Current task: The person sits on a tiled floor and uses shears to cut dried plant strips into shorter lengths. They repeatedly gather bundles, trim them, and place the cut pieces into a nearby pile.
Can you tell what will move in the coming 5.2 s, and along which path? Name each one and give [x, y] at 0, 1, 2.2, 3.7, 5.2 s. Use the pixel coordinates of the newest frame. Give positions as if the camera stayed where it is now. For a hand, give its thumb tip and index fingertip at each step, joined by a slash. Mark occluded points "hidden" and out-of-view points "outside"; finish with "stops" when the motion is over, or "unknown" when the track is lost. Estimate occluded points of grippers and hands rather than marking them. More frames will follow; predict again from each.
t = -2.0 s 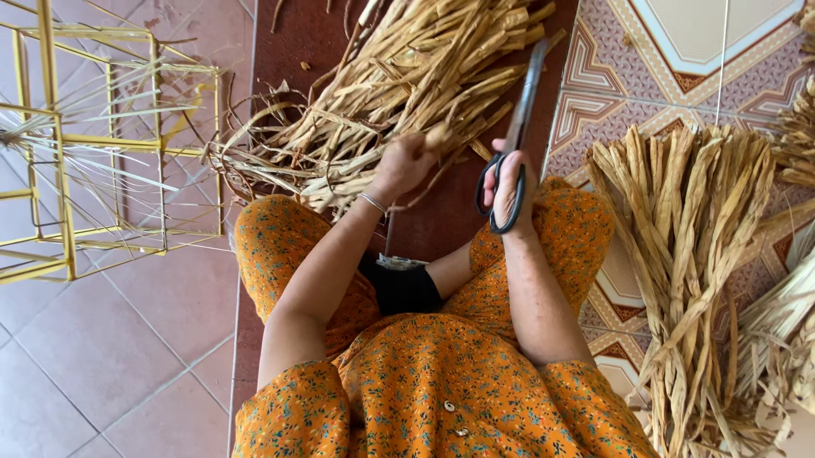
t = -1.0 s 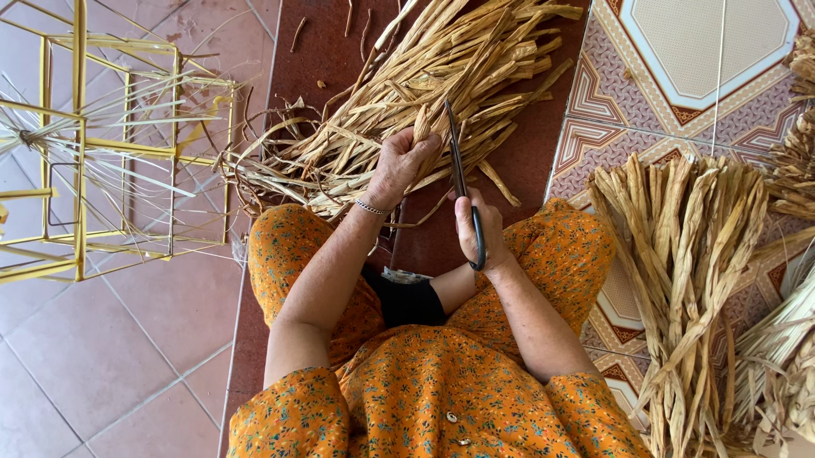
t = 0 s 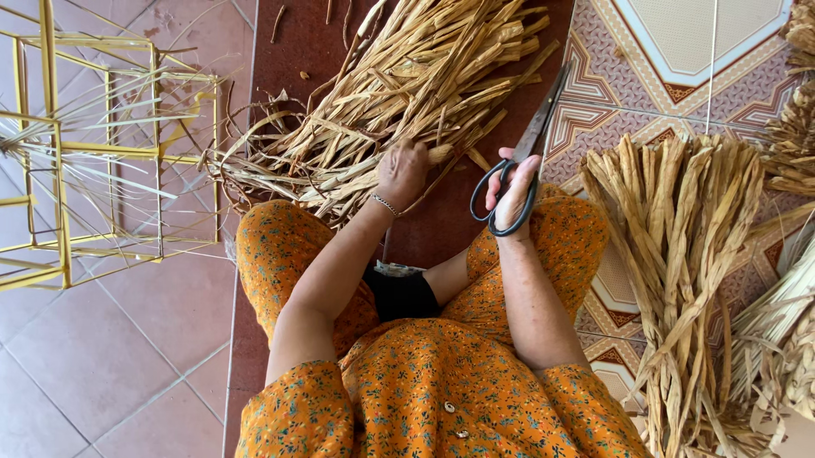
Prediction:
black-handled metal shears: [522, 158] [448, 204] [443, 176] [441, 175] [492, 152]
small bundle of dried plant strips: [407, 165] [401, 144] [384, 144] [386, 126] [396, 146]
left hand: [421, 152]/[417, 153] [422, 131]/[431, 137] [415, 133]/[415, 133] [405, 126]/[394, 123] [424, 133]/[420, 129]
right hand: [541, 158]/[501, 153] [431, 208]/[435, 182] [450, 192]/[435, 171] [443, 175]/[437, 193] [503, 165]/[471, 163]

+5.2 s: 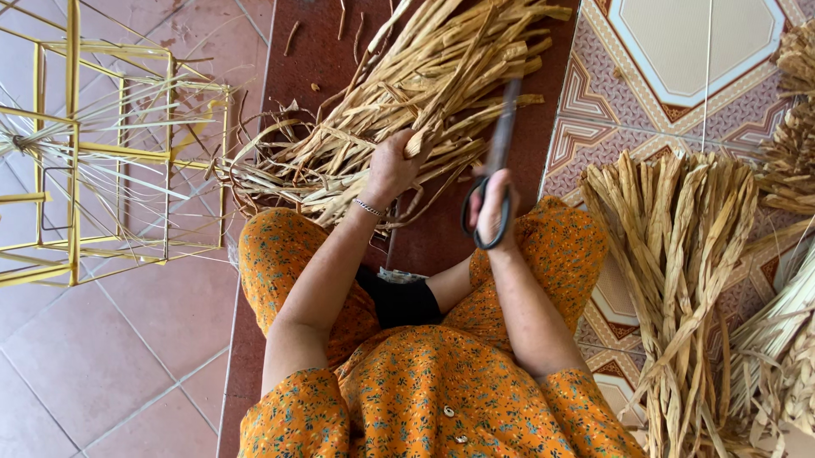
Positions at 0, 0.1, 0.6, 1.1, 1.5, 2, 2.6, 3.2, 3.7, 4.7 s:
black-handled metal shears: [497, 165] [529, 167] [522, 163] [468, 172] [465, 174] [454, 184] [451, 190] [444, 186] [450, 187] [532, 157]
small bundle of dried plant strips: [402, 158] [409, 156] [425, 154] [402, 156] [402, 156] [403, 151] [271, 143] [215, 169] [316, 171] [415, 172]
left hand: [431, 145]/[426, 142] [434, 145]/[428, 140] [449, 149]/[442, 150] [435, 157]/[430, 152] [434, 157]/[428, 149] [433, 147]/[432, 148] [259, 94]/[272, 94] [143, 85]/[148, 84] unknown
right hand: [507, 178]/[476, 176] [542, 170]/[504, 163] [531, 168]/[500, 164] [469, 184]/[460, 170] [468, 189]/[462, 174] [453, 198]/[449, 189] [439, 187]/[454, 211] [433, 194]/[447, 201] [437, 190]/[454, 205] [533, 158]/[513, 155]

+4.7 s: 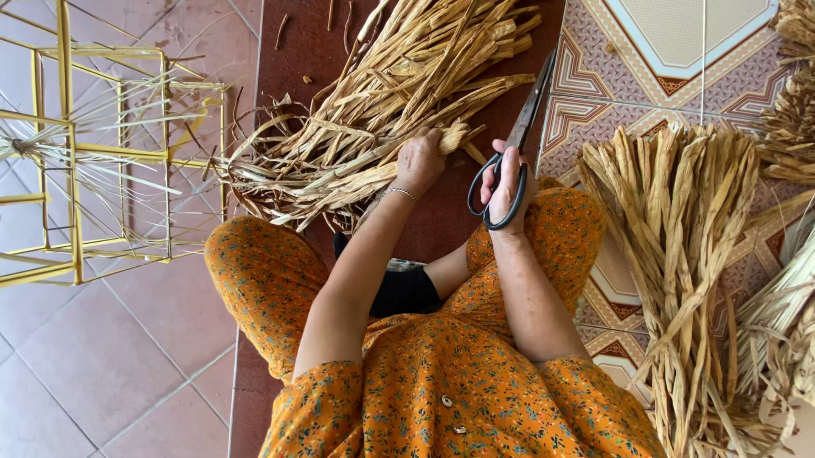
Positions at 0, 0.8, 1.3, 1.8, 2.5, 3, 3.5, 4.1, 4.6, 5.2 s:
black-handled metal shears: [514, 148] [443, 169] [435, 176] [433, 176] [481, 157] [505, 152] [437, 173] [431, 177] [488, 155] [500, 158]
small bundle of dried plant strips: [397, 165] [379, 147] [380, 153] [377, 151] [373, 151] [383, 168] [375, 145] [376, 147] [346, 150] [381, 159]
left hand: [443, 149]/[441, 142] [409, 137]/[410, 132] [412, 143]/[408, 140] [408, 138]/[407, 139] [396, 133]/[398, 135] [434, 147]/[432, 136] [399, 128]/[402, 129] [401, 133]/[403, 138] [360, 120]/[364, 123] [409, 144]/[409, 139]
right hand: [516, 150]/[495, 146] [448, 179]/[435, 170] [438, 186]/[429, 175] [436, 187]/[431, 177] [487, 168]/[459, 169] [515, 158]/[480, 155] [441, 182]/[431, 177] [433, 189]/[430, 180] [497, 164]/[466, 164] [495, 157]/[480, 158]

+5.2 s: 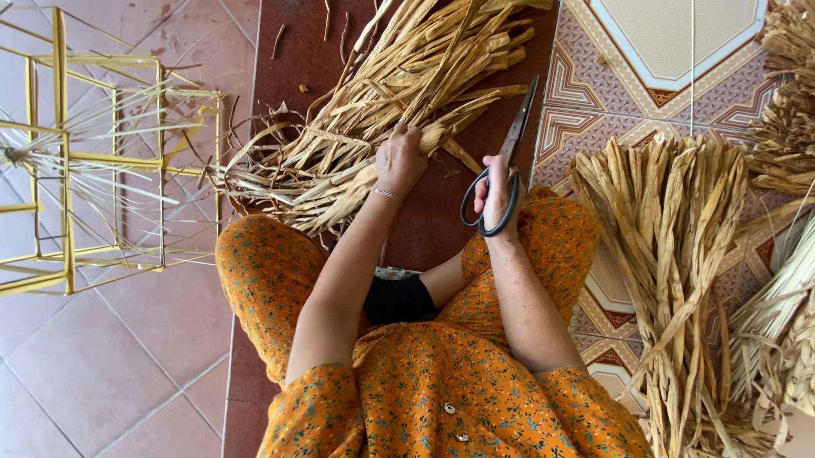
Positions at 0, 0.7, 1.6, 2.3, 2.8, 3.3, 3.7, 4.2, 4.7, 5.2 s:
black-handled metal shears: [506, 160] [456, 167] [429, 181] [502, 159] [527, 157] [508, 158] [444, 175] [437, 180] [473, 161] [487, 157]
small bundle of dried plant strips: [388, 163] [393, 165] [376, 161] [263, 166] [374, 164] [410, 140] [378, 156] [380, 159] [361, 159] [389, 133]
left hand: [416, 148]/[416, 143] [419, 154]/[420, 148] [399, 146]/[401, 145] [261, 107]/[246, 100] [421, 136]/[424, 130] [453, 116]/[449, 110] [405, 141]/[406, 143] [405, 144]/[407, 139] [376, 125]/[380, 126] [415, 117]/[406, 112]
right hand: [501, 158]/[485, 160] [432, 197]/[442, 166] [431, 199]/[427, 182] [523, 156]/[482, 159] [542, 157]/[505, 153] [517, 158]/[485, 161] [447, 186]/[441, 169] [436, 193]/[437, 183] [476, 172]/[454, 174] [496, 158]/[466, 164]

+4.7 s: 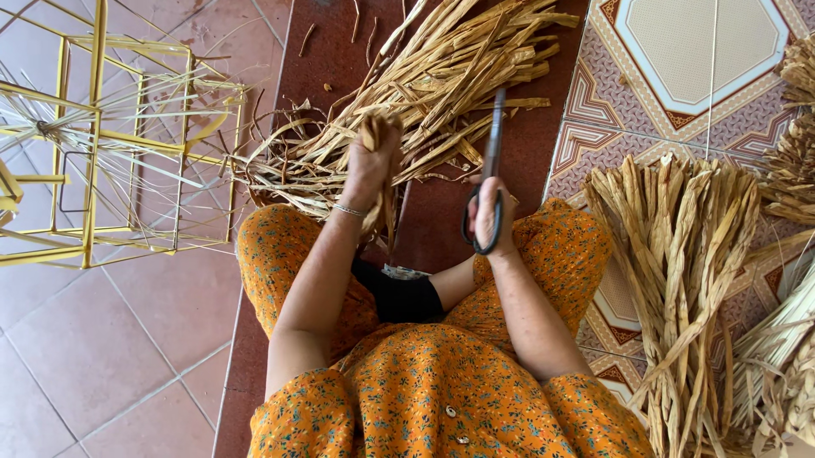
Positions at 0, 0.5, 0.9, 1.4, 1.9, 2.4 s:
black-handled metal shears: [490, 172] [503, 169] [512, 167] [454, 181] [451, 185] [448, 190]
small bundle of dried plant strips: [379, 163] [406, 139] [410, 170] [405, 166] [392, 162] [395, 164]
left hand: [397, 131]/[401, 132] [433, 126]/[425, 120] [452, 158]/[442, 152] [432, 159]/[433, 157] [418, 150]/[418, 154] [424, 157]/[424, 157]
right hand: [493, 183]/[469, 184] [513, 171]/[482, 174] [489, 168]/[495, 155] [436, 210]/[447, 181] [456, 201]/[442, 184] [450, 206]/[442, 190]

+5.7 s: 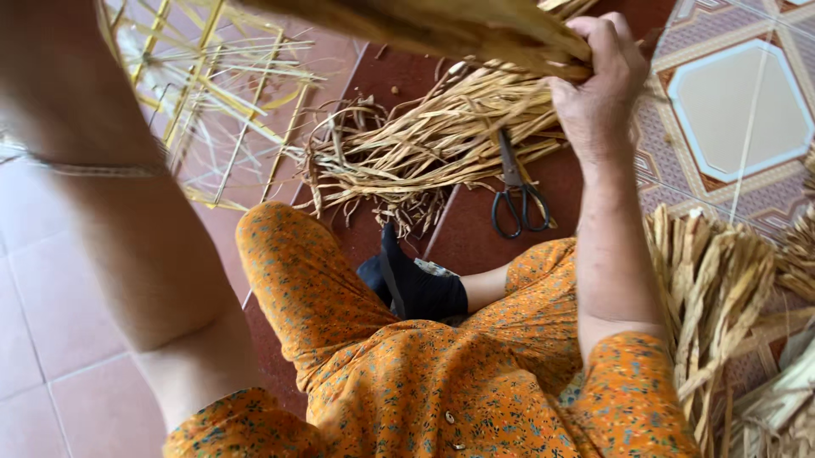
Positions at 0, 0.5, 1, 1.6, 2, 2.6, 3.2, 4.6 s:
black-handled metal shears: [514, 184] [514, 184] [514, 184] [504, 187] [501, 188] [552, 198] [528, 168] [539, 163]
small bundle of dried plant strips: [420, 23] [516, 158] [515, 164] [454, 124] [446, 118] [453, 110] [473, 130] [477, 141]
right hand: [547, 40]/[562, 37] [588, 136]/[588, 148] [501, 156]/[498, 151] [507, 217]/[525, 196] [504, 215]/[518, 187] [565, 214]/[535, 191] [548, 191]/[522, 157] [554, 188]/[530, 156]

